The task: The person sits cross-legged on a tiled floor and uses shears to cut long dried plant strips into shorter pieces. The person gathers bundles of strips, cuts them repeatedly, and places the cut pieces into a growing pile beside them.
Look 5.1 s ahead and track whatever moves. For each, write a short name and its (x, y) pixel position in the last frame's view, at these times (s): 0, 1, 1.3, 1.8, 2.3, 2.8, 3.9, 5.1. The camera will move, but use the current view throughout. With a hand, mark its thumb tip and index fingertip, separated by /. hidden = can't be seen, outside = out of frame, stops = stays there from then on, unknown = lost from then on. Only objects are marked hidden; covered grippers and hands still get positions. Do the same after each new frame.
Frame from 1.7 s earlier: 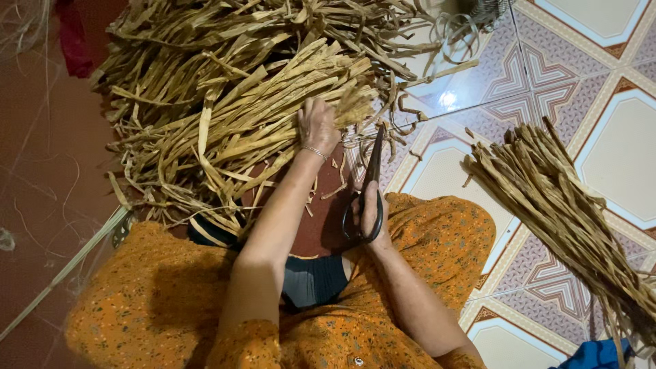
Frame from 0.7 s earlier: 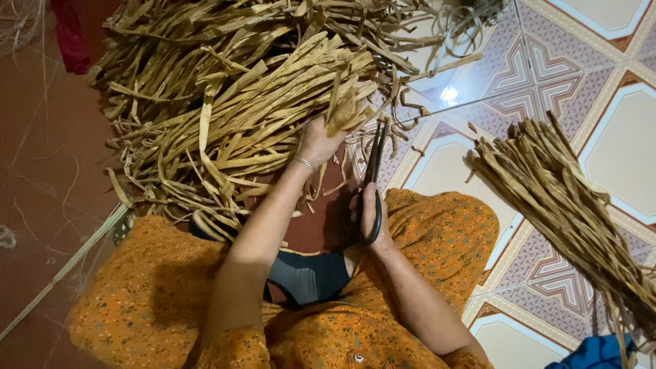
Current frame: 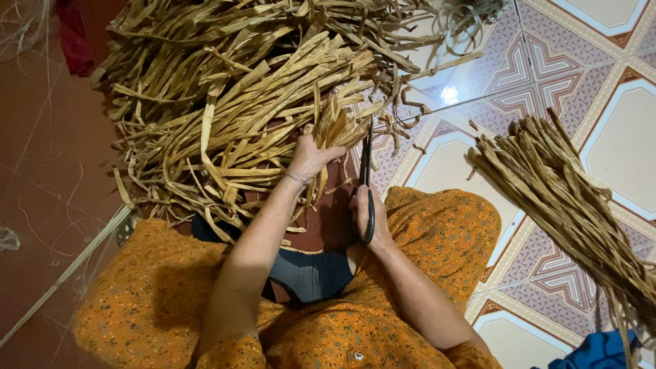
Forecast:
black metal shears: (366, 184) (379, 176) (377, 175) stops
bundle of dried plant strips: (328, 131) (353, 108) (357, 112) (350, 110) (340, 131) (349, 128) (342, 123) (320, 103)
left hand: (343, 151)/(339, 137) (338, 127)/(341, 112) (339, 127)/(347, 113) (349, 124)/(343, 119) (352, 144)/(345, 137) (353, 146)/(348, 131) (358, 138)/(352, 134) (327, 112)/(318, 109)
right hand: (363, 187)/(355, 198) (381, 177)/(363, 180) (377, 178)/(361, 181) (378, 180)/(362, 180) (376, 178)/(361, 177) (372, 179)/(361, 186) (365, 184)/(358, 184) (374, 176)/(359, 182)

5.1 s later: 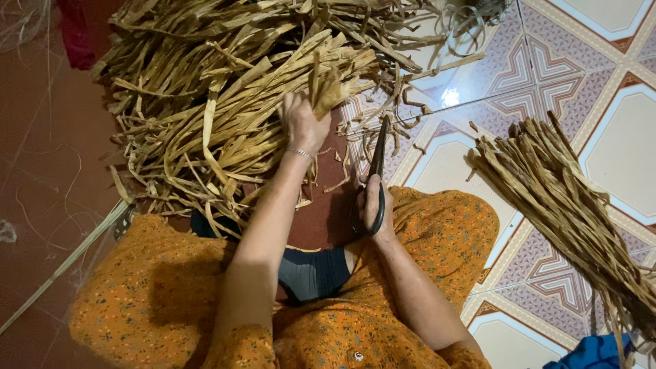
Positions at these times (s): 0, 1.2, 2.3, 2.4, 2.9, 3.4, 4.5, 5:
black metal shears: (375, 176) (370, 173) (410, 151) (409, 149) (369, 186) (370, 180) (387, 178) (372, 178)
bundle of dried plant strips: (324, 100) (336, 129) (343, 143) (341, 140) (332, 131) (335, 133) (318, 121) (334, 111)
left hand: (331, 110)/(321, 106) (345, 147)/(335, 144) (349, 163)/(343, 153) (350, 161)/(344, 149) (346, 145)/(340, 133) (348, 151)/(340, 139) (334, 134)/(328, 134) (343, 127)/(330, 132)
right hand: (376, 175)/(360, 181) (367, 176)/(358, 188) (383, 153)/(398, 143) (382, 150)/(397, 142) (366, 188)/(352, 189) (368, 183)/(355, 188) (392, 175)/(367, 179) (373, 178)/(356, 180)

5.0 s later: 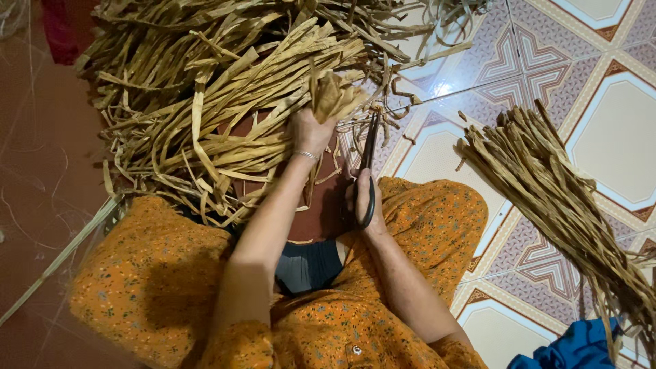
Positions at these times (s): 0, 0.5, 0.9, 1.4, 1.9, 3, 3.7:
black metal shears: (366, 170) (361, 169) (364, 169) (369, 159) (367, 154) (361, 158) (361, 158)
bundle of dried plant strips: (326, 103) (312, 111) (324, 118) (330, 120) (289, 151) (368, 159) (444, 122)
left hand: (335, 119)/(322, 124) (327, 129)/(318, 121) (336, 136)/(327, 129) (342, 136)/(334, 128) (345, 143)/(342, 114) (244, 141)/(232, 125) (283, 166)/(282, 122)
right hand: (367, 170)/(350, 173) (363, 172)/(348, 174) (363, 172)/(349, 176) (356, 157)/(361, 162) (345, 173)/(354, 160) (556, 137)/(531, 145) (639, 84)/(617, 86)

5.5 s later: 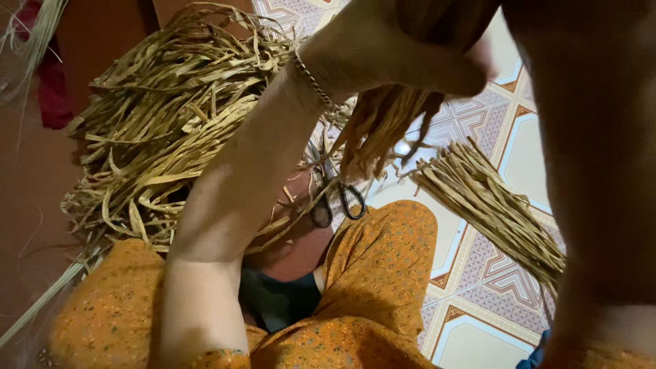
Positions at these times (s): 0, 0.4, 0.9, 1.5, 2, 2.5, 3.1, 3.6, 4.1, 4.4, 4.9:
black metal shears: (332, 184) (332, 184) (332, 184) (332, 184) (332, 184) (340, 174) (339, 175) (352, 198) (333, 194) (338, 185) (363, 171)
bundle of dried plant strips: (415, 72) (441, 56) (260, 76) (302, 172) (309, 156) (281, 152) (241, 140) (240, 138) (256, 150) (264, 150) (262, 150)
left hand: (460, 85)/(464, 33) (463, 85)/(457, 66) (205, 22)/(221, 44) (309, 204)/(322, 218) (315, 168)/(312, 157) (294, 141)/(302, 154) (253, 125)/(253, 134) (253, 128)/(254, 135) (271, 150)/(270, 156) (276, 155)/(275, 162) (274, 155)/(271, 163)
right hand: (639, 94)/outside (507, 77)/outside (338, 118)/(328, 96) (358, 140)/(349, 136) (374, 120)/(362, 106) (343, 198)/(354, 180) (337, 182)/(348, 174) (344, 198)/(335, 211) (346, 202)/(318, 197) (358, 190)/(323, 184) (367, 181)/(348, 173)

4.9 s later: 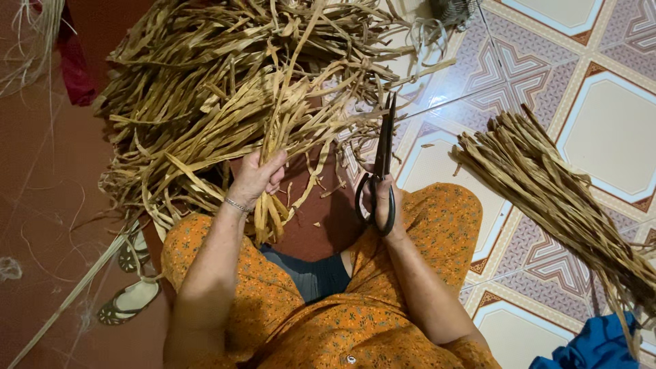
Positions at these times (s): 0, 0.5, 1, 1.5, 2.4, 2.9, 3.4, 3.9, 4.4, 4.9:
black metal shears: (381, 169) (370, 190) (366, 172) (375, 179) (373, 174) (370, 174) (375, 176) (357, 188) (365, 179) (357, 179)
bundle of dried plant strips: (272, 149) (256, 148) (260, 150) (259, 155) (258, 160) (256, 161) (248, 159) (246, 159) (251, 160) (274, 169)
left hand: (284, 154)/(283, 162) (269, 144)/(270, 156) (276, 151)/(274, 162) (282, 163)/(276, 160) (276, 174)/(269, 166) (275, 175)/(272, 161) (268, 169)/(258, 169) (263, 167)/(256, 170) (270, 173)/(264, 167) (289, 179)/(287, 176)
right hand: (386, 179)/(365, 168) (382, 193)/(354, 188) (382, 164)/(349, 171) (382, 185)/(361, 181) (377, 178)/(361, 181) (371, 183)/(362, 187) (377, 181)/(364, 185) (369, 184)/(342, 190) (374, 175)/(352, 183) (359, 190)/(352, 173)

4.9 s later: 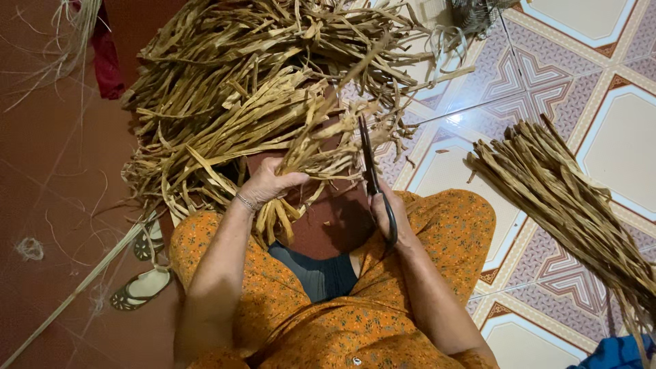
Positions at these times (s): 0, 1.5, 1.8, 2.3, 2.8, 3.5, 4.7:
black metal shears: (373, 182) (382, 191) (377, 179) (400, 177) (377, 177) (401, 182) (381, 195)
bundle of dried plant strips: (291, 166) (291, 173) (293, 183) (273, 173) (263, 175) (278, 174) (311, 178)
left hand: (306, 178)/(304, 175) (302, 191)/(304, 185) (301, 201)/(303, 194) (281, 184)/(271, 193) (273, 185)/(264, 193) (284, 167)/(276, 184) (323, 166)/(311, 190)
right hand: (375, 193)/(369, 176) (408, 193)/(368, 204) (398, 182)/(366, 195) (404, 180)/(383, 182) (385, 172)/(371, 202) (398, 194)/(389, 180) (382, 198)/(370, 198)

